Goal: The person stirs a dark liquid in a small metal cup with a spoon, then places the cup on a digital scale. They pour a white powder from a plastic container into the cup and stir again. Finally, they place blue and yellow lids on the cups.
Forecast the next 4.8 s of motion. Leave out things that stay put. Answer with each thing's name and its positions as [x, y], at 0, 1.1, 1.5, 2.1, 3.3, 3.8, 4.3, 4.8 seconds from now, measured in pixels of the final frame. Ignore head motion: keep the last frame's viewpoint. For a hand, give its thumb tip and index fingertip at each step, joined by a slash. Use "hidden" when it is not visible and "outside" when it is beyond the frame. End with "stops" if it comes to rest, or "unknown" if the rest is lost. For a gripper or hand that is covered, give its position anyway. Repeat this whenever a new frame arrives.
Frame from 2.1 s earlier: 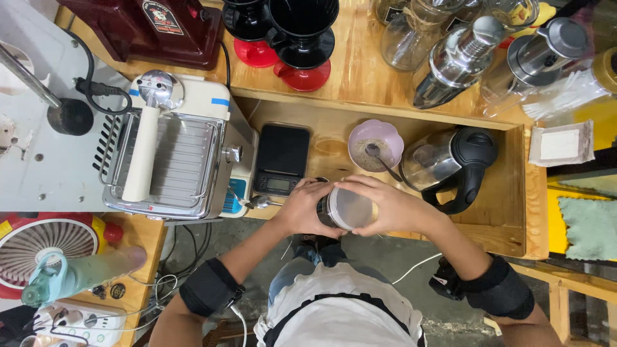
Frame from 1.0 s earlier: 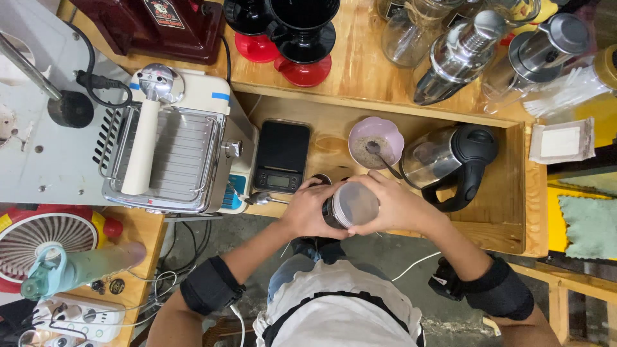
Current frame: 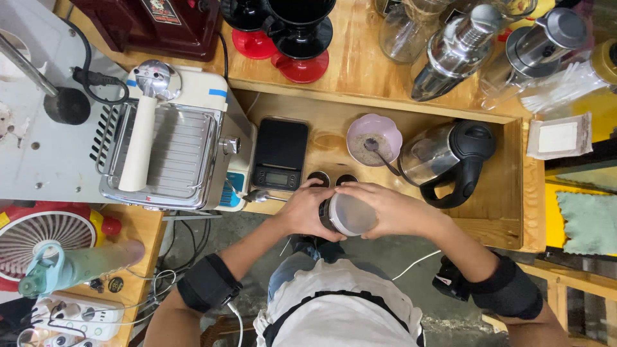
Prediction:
clear plastic jar: [334, 213] [331, 214] [327, 198] [321, 127] stops
translucent jar lid: [353, 212] [350, 212] [344, 194] [329, 123] [321, 121] stops
metal spoon: [381, 157] [381, 157] [381, 157] hidden [371, 136] [380, 145] [380, 143] [386, 154]
left hand: [339, 241]/[341, 193] [337, 239]/[340, 190] [337, 221]/[333, 172] [318, 175]/[295, 132] [321, 155]/[321, 144] [349, 161]/[348, 142] stops
right hand: [366, 238]/[339, 187] [351, 241]/[339, 190] [344, 222]/[331, 171] [328, 147]/[334, 106] [364, 148]/[367, 129] [392, 158]/[393, 146] [394, 157]/[391, 152] [398, 163]/[395, 158]

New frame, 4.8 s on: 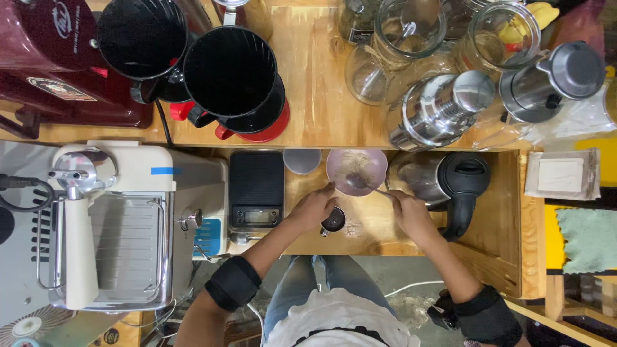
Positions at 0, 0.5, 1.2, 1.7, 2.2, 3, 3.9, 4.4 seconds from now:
metal spoon: [376, 190] [362, 173] [362, 186] [362, 186] [362, 186] hidden hidden hidden
left hand: [335, 200]/[332, 181] [334, 200]/[328, 179] [302, 244]/[298, 213] [303, 244]/[301, 212] [322, 255]/[322, 247] outside outside outside
right hand: [391, 199]/[387, 191] [372, 188]/[377, 173] [333, 245]/[325, 212] [335, 245]/[328, 213] [358, 272]/[363, 266] outside outside outside

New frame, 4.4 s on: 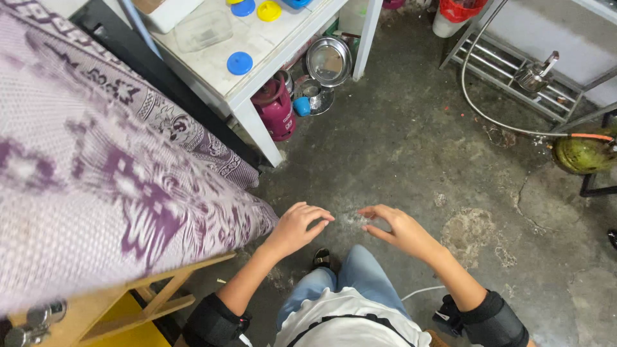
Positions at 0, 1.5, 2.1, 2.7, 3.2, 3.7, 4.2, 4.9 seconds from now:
round blue lid: hidden [390, 10] [390, 10] [390, 10] [354, 177] [366, 187] [370, 192] [356, 193]
left hand: [326, 224]/[328, 220] [326, 137]/[331, 135] [427, 208]/[430, 213] [344, 221]/[335, 219] [371, 197]/[363, 192] [371, 205]/[360, 200] [356, 204]/[346, 201] [346, 204]/[342, 203]
right hand: [364, 232]/[361, 213] [349, 156]/[351, 146] [429, 245]/[442, 253] [306, 199]/[293, 203] [359, 179]/[350, 174] [366, 184]/[361, 179] [374, 193]/[365, 189] [370, 168]/[361, 160]

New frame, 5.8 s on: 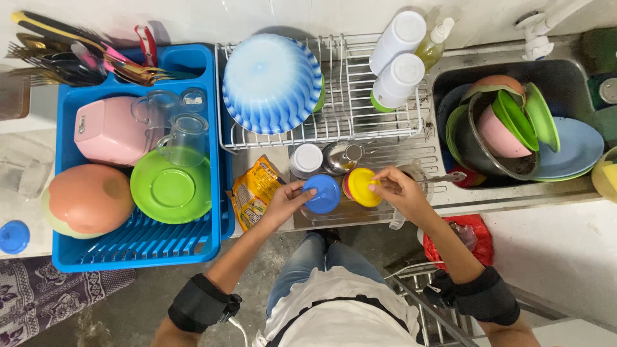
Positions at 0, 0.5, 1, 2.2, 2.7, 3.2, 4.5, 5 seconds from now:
round blue lid: [321, 194] [351, 179] [324, 178] outside outside outside outside outside
round yellow lid: [365, 187] [392, 170] [366, 164] [135, 294] outside outside outside outside
left hand: [313, 193]/[317, 185] [342, 179]/[346, 173] [318, 184]/[319, 175] outside/[138, 344] outside outside outside outside
right hand: [373, 189]/[375, 181] [406, 174]/[404, 153] [379, 159]/[370, 152] [128, 287]/[125, 286] [27, 345]/[30, 343] outside outside outside

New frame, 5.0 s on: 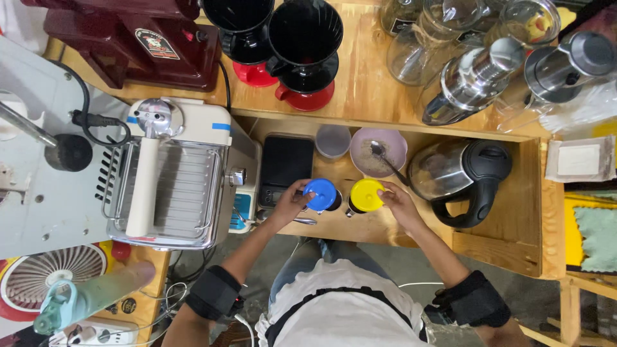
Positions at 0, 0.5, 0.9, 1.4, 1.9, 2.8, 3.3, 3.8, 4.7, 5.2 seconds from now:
round blue lid: [319, 195] [321, 195] [318, 198] [318, 199] [318, 199] [323, 202] [330, 202] stops
round yellow lid: [367, 195] [365, 199] [362, 201] [360, 203] [363, 206] stops
left hand: [313, 195]/[313, 184] [315, 195]/[314, 183] [311, 197]/[311, 186] [311, 198]/[311, 186] [311, 198]/[311, 187] [316, 201]/[316, 190] [323, 199]/[322, 188] [328, 202]/[322, 184] [330, 220]/[334, 187] [332, 222]/[334, 186]
right hand: [379, 193]/[378, 185] [374, 195]/[373, 187] [368, 193]/[368, 185] [366, 212]/[358, 184] [366, 224]/[354, 194] [367, 223]/[356, 193] [365, 224]/[356, 194] [362, 231]/[355, 190] [365, 222]/[358, 191] [362, 226]/[358, 192]

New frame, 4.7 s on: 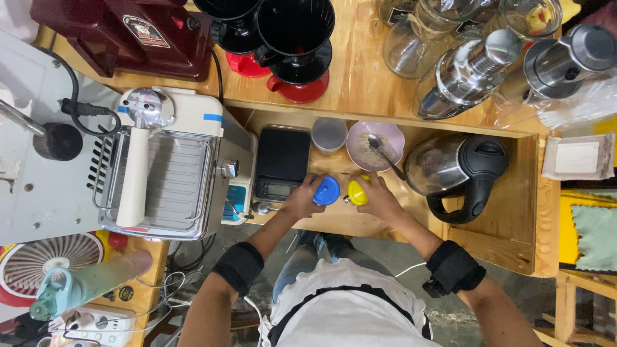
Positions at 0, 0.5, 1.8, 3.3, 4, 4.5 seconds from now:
left hand: [323, 208]/[327, 174] [325, 210]/[328, 174] [326, 192]/[328, 182] [327, 205]/[323, 200] [318, 213]/[319, 204] [308, 219]/[310, 211]
right hand: [358, 211]/[351, 179] [356, 214]/[351, 180] [363, 202]/[365, 182] [398, 223]/[400, 205] [422, 226]/[428, 223] [411, 227]/[411, 219]

